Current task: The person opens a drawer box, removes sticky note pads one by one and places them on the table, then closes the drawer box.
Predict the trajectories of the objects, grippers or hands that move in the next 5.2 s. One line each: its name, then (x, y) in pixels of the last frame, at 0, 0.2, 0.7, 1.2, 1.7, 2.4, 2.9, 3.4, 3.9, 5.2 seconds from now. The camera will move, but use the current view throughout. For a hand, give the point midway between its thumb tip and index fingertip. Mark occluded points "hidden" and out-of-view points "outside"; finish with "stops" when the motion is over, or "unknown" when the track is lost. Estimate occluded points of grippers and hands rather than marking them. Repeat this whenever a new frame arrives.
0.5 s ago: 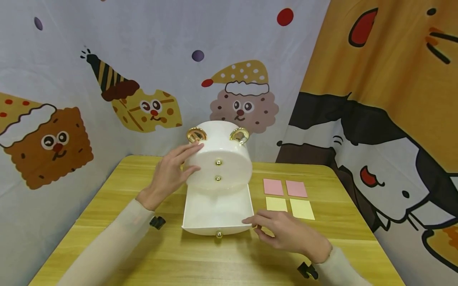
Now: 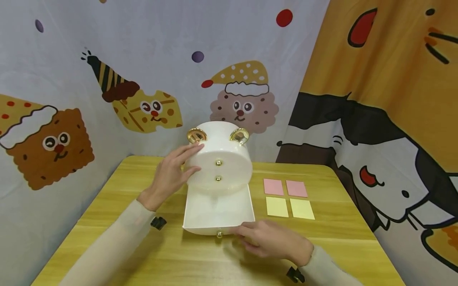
white drawer with gold knob: (219, 216) (219, 216) (219, 216) (220, 216) (220, 216) (220, 216) (220, 216) (220, 215) (220, 211) (219, 206)
right hand: (237, 240) (231, 242) (225, 244) (223, 243) (223, 243) (222, 242) (220, 239) (220, 236) (220, 231) (221, 223)

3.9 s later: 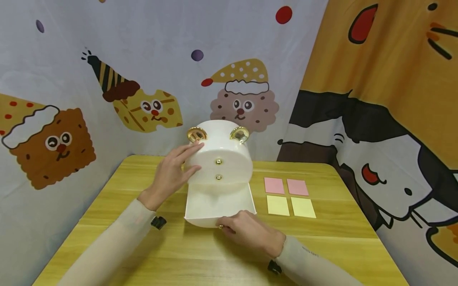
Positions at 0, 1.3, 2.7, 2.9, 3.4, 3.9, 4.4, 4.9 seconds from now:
white drawer with gold knob: (220, 210) (219, 205) (219, 198) (218, 197) (218, 196) (217, 195) stops
right hand: (220, 230) (221, 222) (220, 212) (220, 210) (219, 207) (219, 204) stops

